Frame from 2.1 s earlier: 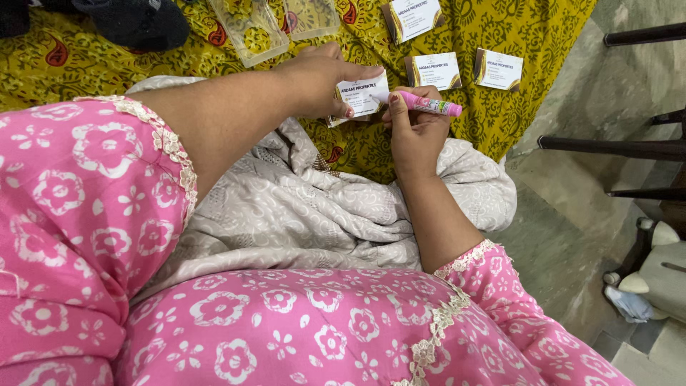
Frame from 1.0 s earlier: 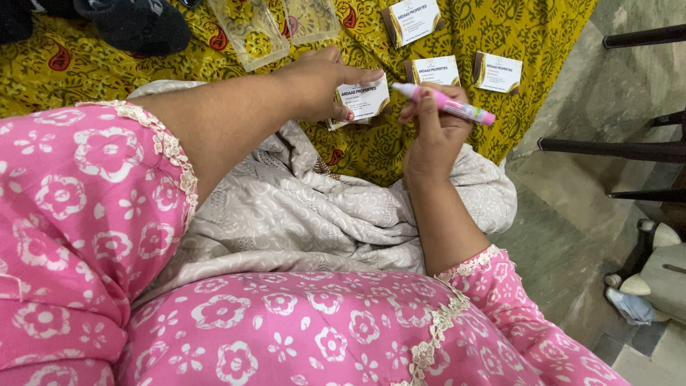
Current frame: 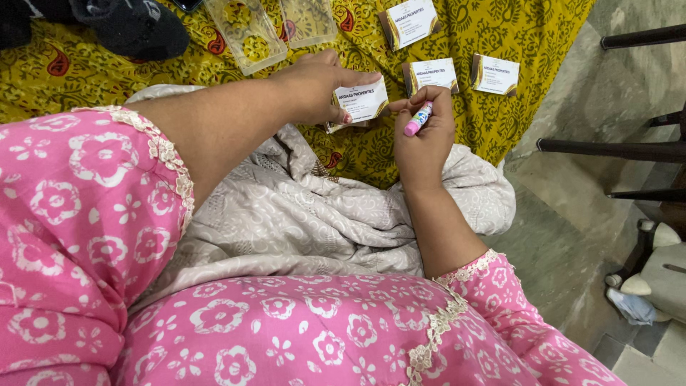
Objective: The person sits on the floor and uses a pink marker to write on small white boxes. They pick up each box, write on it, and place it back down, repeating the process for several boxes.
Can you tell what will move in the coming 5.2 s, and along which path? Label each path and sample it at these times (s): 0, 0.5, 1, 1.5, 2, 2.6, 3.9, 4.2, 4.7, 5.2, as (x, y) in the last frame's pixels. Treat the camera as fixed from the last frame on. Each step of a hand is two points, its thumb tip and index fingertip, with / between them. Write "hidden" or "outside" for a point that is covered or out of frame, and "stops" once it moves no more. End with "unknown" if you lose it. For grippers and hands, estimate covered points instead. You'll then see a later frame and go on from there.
pink correction pen: (418, 118) (416, 121) (428, 119) (420, 105) (421, 106) (438, 111) (451, 113) (451, 111) (444, 108) (395, 133)
white business card with brown and gold edges: (361, 100) (361, 101) (361, 100) (361, 99) (360, 98) (373, 95) (352, 33) (345, 23) stops
left hand: (343, 127)/(378, 81) (342, 128)/(378, 81) (342, 126)/(378, 80) (341, 126)/(377, 80) (340, 126)/(374, 81) (365, 88)/(380, 47) (320, 49)/(323, 20) (311, 42)/(317, 1) (348, 115)/(346, 71) (344, 82)/(324, 90)
right hand: (405, 109)/(413, 101) (393, 106)/(410, 102) (400, 103)/(417, 98) (386, 114)/(405, 93) (388, 110)/(406, 95) (402, 106)/(429, 92) (427, 95)/(445, 93) (435, 93)/(442, 86) (427, 93)/(429, 72) (379, 125)/(394, 124)

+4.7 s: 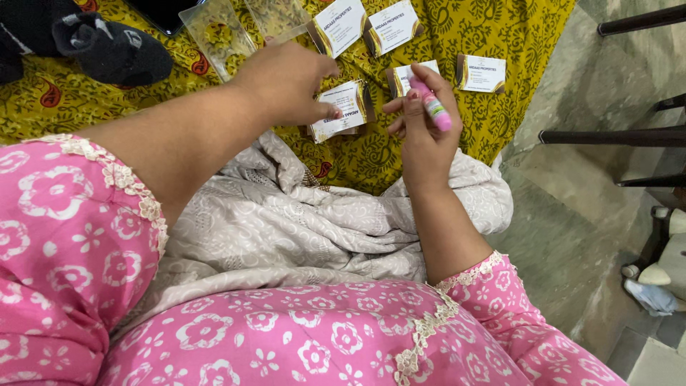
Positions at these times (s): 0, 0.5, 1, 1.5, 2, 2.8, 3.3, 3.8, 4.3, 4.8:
pink correction pen: (432, 105) (386, 133) (374, 124) (366, 110) (413, 101) (397, 105) (387, 103) (381, 106) stops
white business card with brown and gold edges: (340, 109) (338, 117) (341, 119) (331, 123) (336, 110) (339, 101) stops
stack of business cards: (340, 113) (338, 119) (341, 122) (331, 125) (336, 112) (338, 101) stops
left hand: (336, 118)/(332, 73) (330, 84)/(312, 93) (326, 123)/(339, 130) (344, 164)/(351, 162) (353, 155)/(365, 133) (316, 133)/(314, 89) stops
right hand: (413, 91)/(415, 70) (369, 126)/(384, 123) (360, 138)/(372, 113) (354, 138)/(355, 103) (394, 93)/(397, 77) (367, 104)/(372, 91) (358, 106)/(363, 95) (354, 108)/(359, 96) stops

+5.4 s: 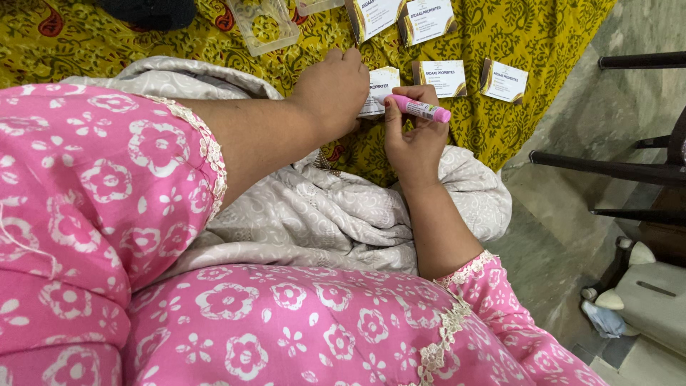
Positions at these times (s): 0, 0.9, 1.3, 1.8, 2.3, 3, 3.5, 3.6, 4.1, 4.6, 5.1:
pink correction pen: (415, 107) (417, 105) (427, 102) stops
right hand: (387, 101)/(396, 94) (387, 98)/(397, 95) (395, 96)/(403, 92) (396, 95)/(403, 91) (397, 95)/(404, 92) (398, 95)/(405, 91) stops

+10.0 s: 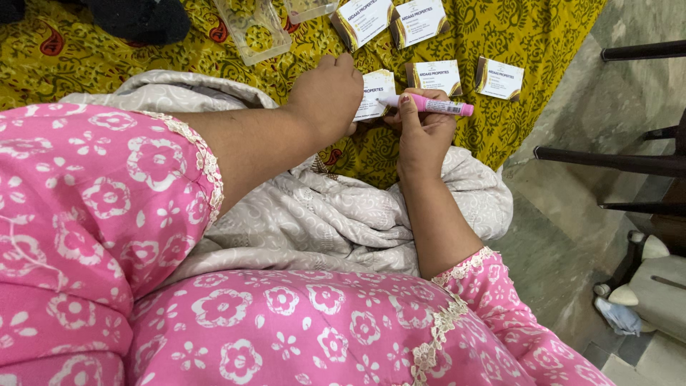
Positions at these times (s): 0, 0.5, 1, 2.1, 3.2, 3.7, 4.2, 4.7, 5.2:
pink correction pen: (430, 105) (435, 103) (442, 104) (440, 114) (447, 109) (465, 114) stops
white business card with brown and gold edges: (372, 94) (372, 95) (373, 95) (374, 93) (379, 92) (323, 4) (295, 2) (344, 1) (369, 15)
left hand: (347, 132)/(345, 83) (349, 132)/(345, 84) (349, 134)/(343, 85) (353, 127)/(343, 95) (360, 131)/(343, 96) (330, 23)/(293, 6) (303, 11)/(272, 12) (355, 17)/(331, 12) (371, 19)/(373, 20)
right hand: (405, 95)/(409, 95) (425, 96)/(417, 93) (424, 91)/(424, 91) (428, 106)/(434, 95) (404, 106)/(440, 90) (430, 97)/(464, 89) (430, 97)/(460, 89) (433, 97)/(460, 89) (438, 97)/(463, 90)

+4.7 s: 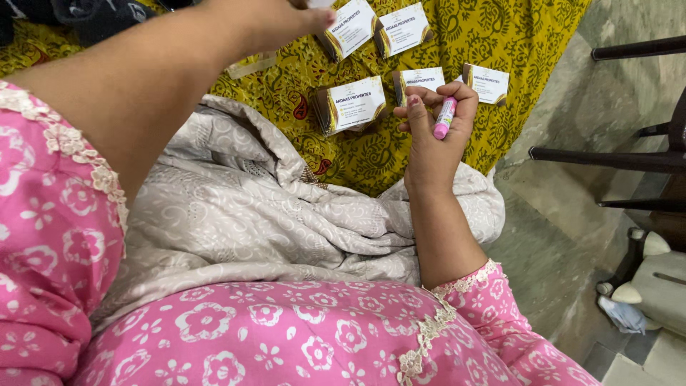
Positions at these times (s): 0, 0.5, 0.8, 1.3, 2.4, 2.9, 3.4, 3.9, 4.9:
pink correction pen: (446, 115) (451, 115) (448, 113) (460, 111) (403, 111) (401, 111) (399, 111) (397, 111) (403, 110)
white business card with brown and gold edges: (319, 4) (340, 18) (292, 0) (260, 8) (260, 8) (260, 8) hidden hidden hidden
left hand: (331, 21)/(308, 16) (342, 22)/(347, 23) (294, 20)/(258, 11) (338, 39)/(294, 13) (335, 132)/(320, 95) stops
right hand: (415, 98)/(441, 89) (420, 97)/(445, 89) (418, 96)/(443, 88) (450, 89)/(446, 75) (373, 106)/(378, 98) (371, 105)/(376, 98) (371, 104)/(377, 100) (366, 105)/(374, 99) (373, 102)/(379, 97)

